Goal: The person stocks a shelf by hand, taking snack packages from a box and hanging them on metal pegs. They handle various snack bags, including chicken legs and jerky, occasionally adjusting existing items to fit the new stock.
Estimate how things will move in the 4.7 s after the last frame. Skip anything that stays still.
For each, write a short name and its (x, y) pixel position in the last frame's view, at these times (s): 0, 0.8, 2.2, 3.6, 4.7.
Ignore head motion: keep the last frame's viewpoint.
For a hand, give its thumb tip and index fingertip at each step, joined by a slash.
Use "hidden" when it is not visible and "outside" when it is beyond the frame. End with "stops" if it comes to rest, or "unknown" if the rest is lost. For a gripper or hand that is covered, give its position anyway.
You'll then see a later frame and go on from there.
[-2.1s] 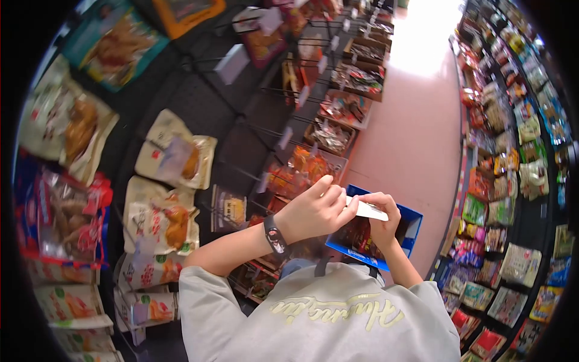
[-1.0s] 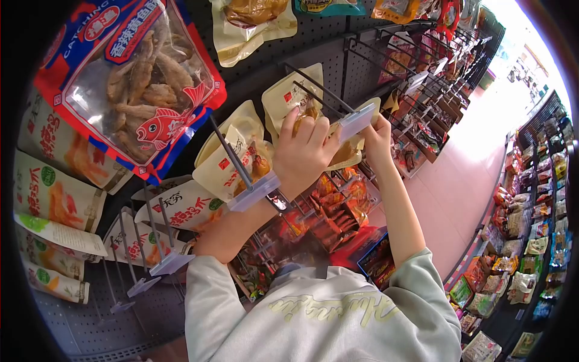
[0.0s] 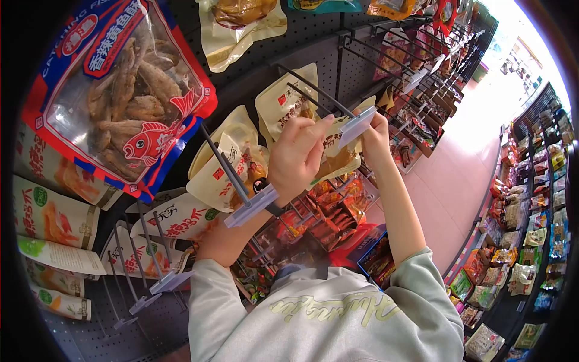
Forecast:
cream chicken leg snack pouch: (341, 147) (301, 120) (293, 114) stops
cream chicken leg snack pouch: hidden hidden hidden (377, 245) (408, 253)
left hand: (317, 138)/(331, 116) (281, 104)/(282, 82) (378, 261)/(376, 243) (368, 262)/(367, 251) (403, 243)/(400, 246)
right hand: (353, 116)/(350, 114) (309, 82)/(305, 88) (403, 249)/(402, 243) (392, 251)/(390, 250) (437, 243)/(437, 241)

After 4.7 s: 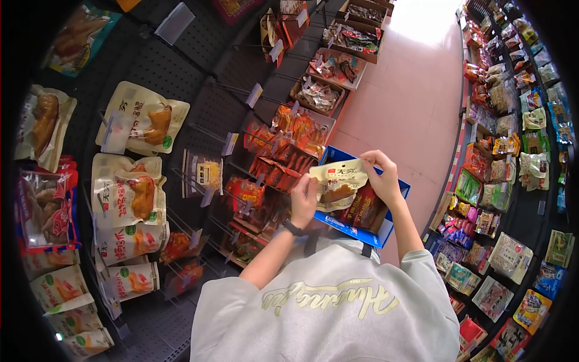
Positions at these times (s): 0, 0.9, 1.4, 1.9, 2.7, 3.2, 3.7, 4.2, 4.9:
cream chicken leg snack pouch: (338, 185) (261, 147) (201, 142) (171, 136) (148, 120) stops
left hand: (315, 179)/(317, 181) (210, 152)/(223, 148) (155, 154)/(160, 143) (129, 150)/(132, 143) (133, 143)/(123, 143) (311, 202)/(315, 186) (336, 186)/(320, 171) (327, 187)/(324, 186) (338, 195)/(338, 196)
right hand: (366, 162)/(364, 159) (270, 136)/(273, 130) (193, 124)/(199, 119) (155, 117)/(163, 109) (162, 115)/(164, 95) (346, 182)/(347, 176) (347, 190)/(346, 186) (362, 190)/(360, 187) (356, 181)/(354, 175)

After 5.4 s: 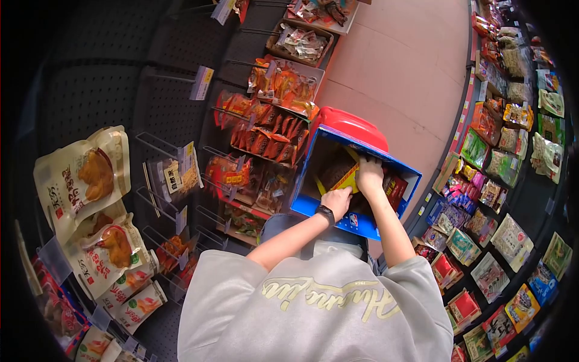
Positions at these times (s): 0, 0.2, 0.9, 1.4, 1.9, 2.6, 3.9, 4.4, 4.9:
yellow jerky packet: (337, 175) (342, 169) (318, 151) (324, 151) (328, 172) (239, 217) (48, 160) (39, 150) (44, 145)
yellow jerky packet: (341, 176) (345, 172) (321, 152) (326, 152) (332, 170) (269, 205) (176, 110) (158, 123) (171, 128)
left hand: (351, 196)/(348, 193) (345, 196)/(339, 182) (314, 166)/(309, 161) (319, 169)/(320, 168) (318, 193)/(316, 191) (201, 206)/(207, 174) (62, 160)/(69, 139) (51, 148)/(59, 127) (59, 148)/(67, 129)
right hand: (359, 170)/(362, 157) (352, 169)/(359, 157) (331, 162)/(330, 154) (341, 169)/(340, 158) (341, 167)/(341, 154) (340, 195)/(332, 192) (198, 25)/(205, 34) (162, 47)/(168, 52) (181, 48)/(185, 57)

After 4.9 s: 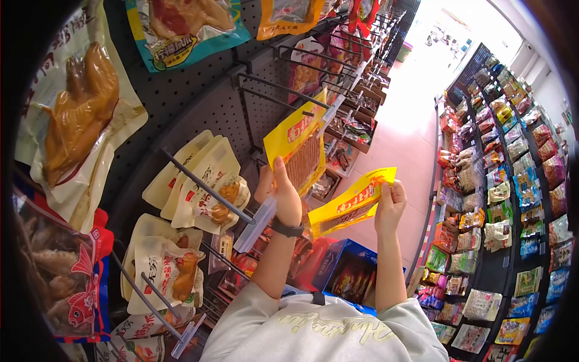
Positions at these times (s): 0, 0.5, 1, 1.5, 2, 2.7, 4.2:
yellow jerky packet: (300, 151) (249, 125) stops
yellow jerky packet: (351, 205) (352, 210) (344, 196) (310, 148) (311, 145) (308, 143) (264, 132)
left hand: (279, 160)/(279, 155) (240, 129)/(241, 127) (321, 220)/(306, 195) (305, 184)/(300, 176) (306, 179)/(303, 173) (299, 170)/(292, 162) (306, 204)/(284, 190)
right hand: (385, 182)/(382, 185) (386, 187)/(382, 189) (379, 172)/(375, 174) (333, 117)/(328, 117) (337, 112)/(332, 112) (329, 108)/(325, 106) (333, 269)/(330, 266)

